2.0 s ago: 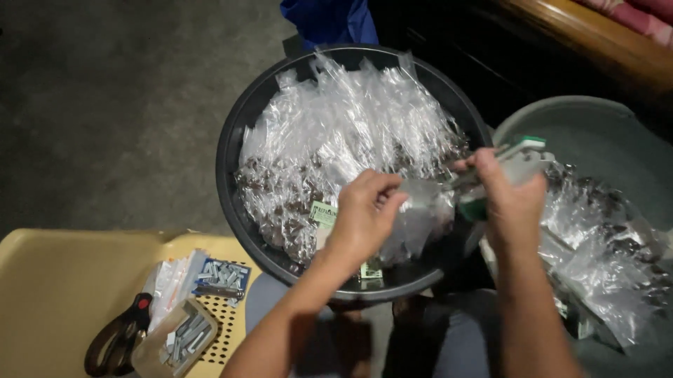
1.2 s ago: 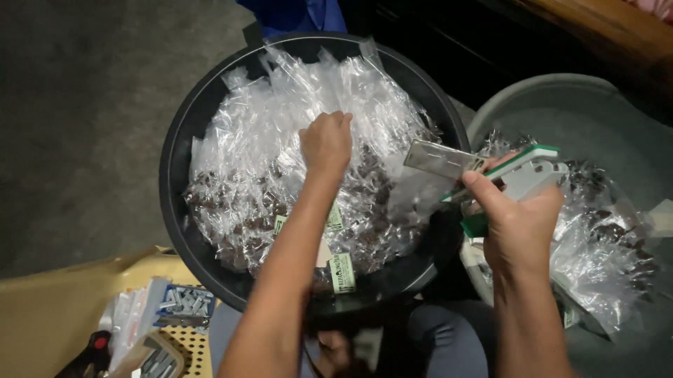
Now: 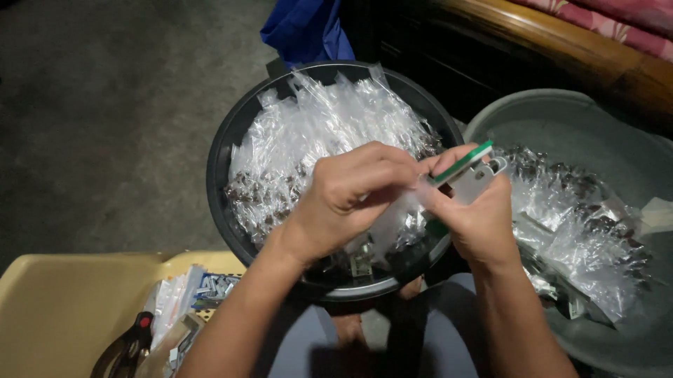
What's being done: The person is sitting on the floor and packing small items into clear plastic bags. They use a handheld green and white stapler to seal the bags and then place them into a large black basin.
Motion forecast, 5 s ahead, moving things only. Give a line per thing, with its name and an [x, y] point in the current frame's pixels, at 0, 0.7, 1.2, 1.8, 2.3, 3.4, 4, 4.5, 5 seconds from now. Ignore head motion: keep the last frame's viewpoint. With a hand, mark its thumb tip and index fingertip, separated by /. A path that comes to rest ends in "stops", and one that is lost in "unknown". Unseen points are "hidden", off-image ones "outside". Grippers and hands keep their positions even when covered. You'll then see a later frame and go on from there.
green and white stapler: [466, 178] [537, 167] [540, 164] [586, 198] [642, 221] outside outside [672, 314] outside
bunch of clear packets with label card: [403, 205] [418, 207] [450, 213] [511, 240] [548, 273] [585, 301] [600, 296] [559, 292] [575, 302]
left hand: [416, 195]/[421, 189] [431, 197]/[424, 185] [463, 202]/[456, 190] [532, 231]/[529, 208] [578, 255]/[581, 241] [611, 288]/[606, 264] [640, 324]/[612, 260] [606, 273]/[607, 253] [593, 292]/[607, 282]
right hand: [413, 186]/[436, 170] [536, 129]/[519, 137] [539, 134]/[519, 158] [590, 165]/[576, 190] [651, 193]/[640, 207] outside [651, 306]/outside [624, 304]/[653, 307] [632, 293]/[653, 294]

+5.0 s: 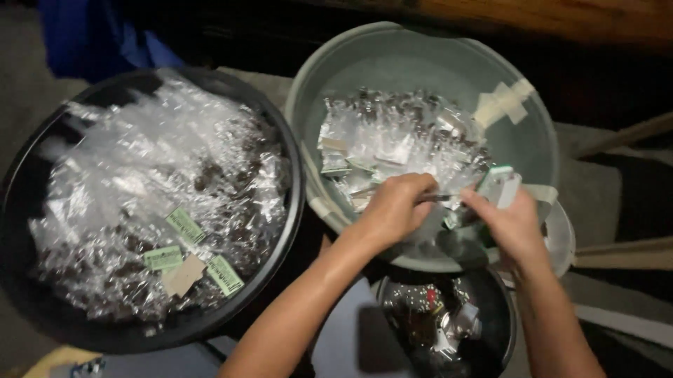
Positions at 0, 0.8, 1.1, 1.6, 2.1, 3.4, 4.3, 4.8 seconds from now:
green and white stapler: [496, 190] hidden hidden [478, 143] [464, 144] [276, 139] [185, 157] [194, 152]
bunch of clear packets with label card: [436, 215] [453, 157] [431, 164] [431, 164] hidden hidden hidden hidden
green label card with clear packets: [185, 227] [185, 227] [185, 227] [191, 223] [169, 172] [219, 156] [97, 193] [125, 204]
left hand: [432, 205]/[438, 192] [380, 207]/[378, 205] [317, 202]/[321, 197] [207, 231]/[194, 208] [162, 174]/[161, 173] [168, 190]/[165, 194] [114, 211]/[88, 196] [144, 222]/[124, 195]
right hand: [457, 193]/[474, 186] [468, 119]/[467, 85] unknown

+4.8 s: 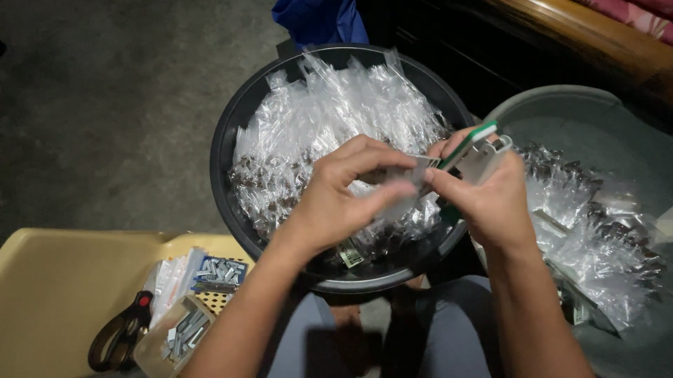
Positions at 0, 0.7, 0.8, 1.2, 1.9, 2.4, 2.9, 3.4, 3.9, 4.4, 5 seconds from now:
green and white stapler: [475, 154] [448, 144] [449, 145] [477, 142] [504, 154] [496, 156] [472, 155] [473, 143] [476, 147] [457, 146] [502, 159]
green label card with clear packets: [410, 173] [406, 200] [406, 203] [410, 155] [442, 157] [434, 160] [423, 170] [402, 161] [403, 178] [421, 204] [438, 167]
left hand: [409, 193]/[412, 165] [410, 194]/[404, 179] [411, 198]/[406, 180] [400, 155]/[388, 145] [348, 142]/[344, 145] [365, 161]/[336, 162] [375, 151]/[371, 152] [399, 167]/[377, 135] [392, 172]/[390, 158] [424, 199]/[420, 189] [331, 120]/[338, 107]
right hand: [424, 168]/[443, 154] [436, 117]/[433, 148] [437, 117]/[433, 147] [425, 148]/[447, 140] [460, 153]/[485, 142] [456, 158]/[479, 149] [439, 169]/[462, 150] [424, 157]/[443, 144] [431, 155]/[452, 144] [434, 127]/[438, 157] [459, 165]/[480, 157]

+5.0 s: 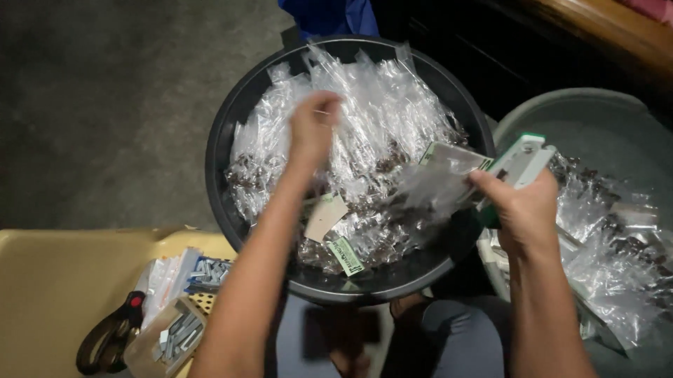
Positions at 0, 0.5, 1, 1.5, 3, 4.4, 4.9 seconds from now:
green and white stapler: [517, 168] [528, 170] [489, 168] [466, 153] [478, 141] [473, 169] [455, 169]
green label card with clear packets: [447, 173] [453, 165] [416, 173] [384, 151] [413, 202] [412, 176] [412, 187]
left hand: [335, 117]/[343, 103] [295, 115]/[278, 106] [346, 117]/[334, 104] [414, 199]/[380, 161] [411, 195]/[403, 184] [414, 175]/[380, 154] [395, 188]/[401, 170]
right hand: [470, 173]/[493, 164] [480, 170]/[499, 164] [435, 181]/[457, 167] [413, 159]/[435, 144] [463, 114]/[462, 146] [432, 174]/[449, 165] [429, 181]/[442, 165]

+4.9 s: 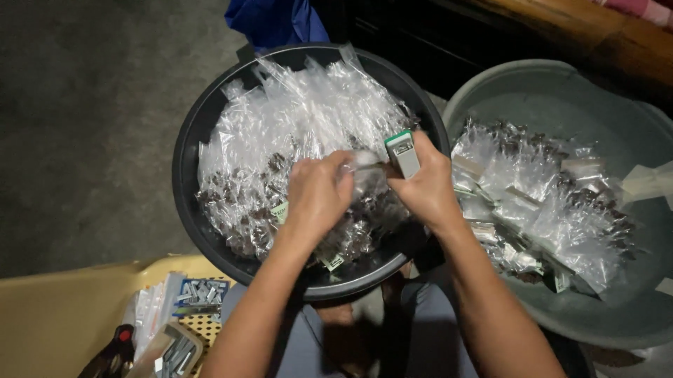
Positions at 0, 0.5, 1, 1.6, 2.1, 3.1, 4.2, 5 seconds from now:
green and white stapler: [403, 155] [409, 161] [410, 156] [616, 73] [527, 182] [404, 183] [390, 231] [354, 179]
large black basin: [311, 171] [311, 171] [311, 171] [311, 171] [311, 171] [294, 115] [311, 180] [308, 181]
green label card with clear packets: [368, 178] [357, 172] [371, 198] [573, 79] [521, 158] hidden hidden hidden
green label card with clear packets: hidden hidden hidden hidden hidden [262, 152] [262, 152] [319, 202]
left hand: [352, 182]/[356, 165] [375, 195]/[339, 124] [385, 213]/[377, 195] [267, 217]/[270, 204] [294, 238]/[284, 211] [289, 200]/[261, 174] [354, 280]/[328, 245] [282, 231]/[279, 218]
right hand: [382, 171]/[391, 154] [378, 177]/[389, 161] [394, 182]/[404, 158] [598, 76]/[599, 61] [524, 192]/[537, 185] [391, 201]/[407, 188] [403, 248]/[402, 228] [325, 209]/[342, 189]

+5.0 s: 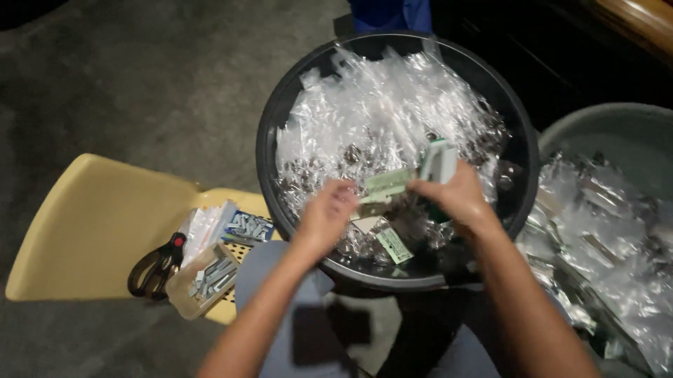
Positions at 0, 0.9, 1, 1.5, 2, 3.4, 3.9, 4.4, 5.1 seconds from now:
green and white stapler: [439, 168] [514, 158] [524, 156] [604, 144] [586, 162] [517, 144] [596, 164] [648, 213] outside
green label card with clear packets: [387, 183] [445, 149] [444, 145] [470, 127] [469, 152] [451, 158] [508, 157] [531, 187] [534, 194]
left hand: [352, 199]/[351, 186] [352, 104]/[342, 104] [377, 103]/[363, 96] [503, 149]/[482, 89] [517, 160]/[522, 81] [471, 158]/[460, 139] [393, 127]/[384, 123] [445, 120]/[436, 110] [334, 169]/[289, 110]
right hand: [401, 190]/[421, 175] [466, 166]/[489, 154] [466, 165]/[490, 153] [522, 145]/[549, 140] [520, 163]/[550, 148] [472, 144]/[488, 139] [546, 157]/[567, 151] [577, 205]/[605, 197] [623, 228]/[670, 214]

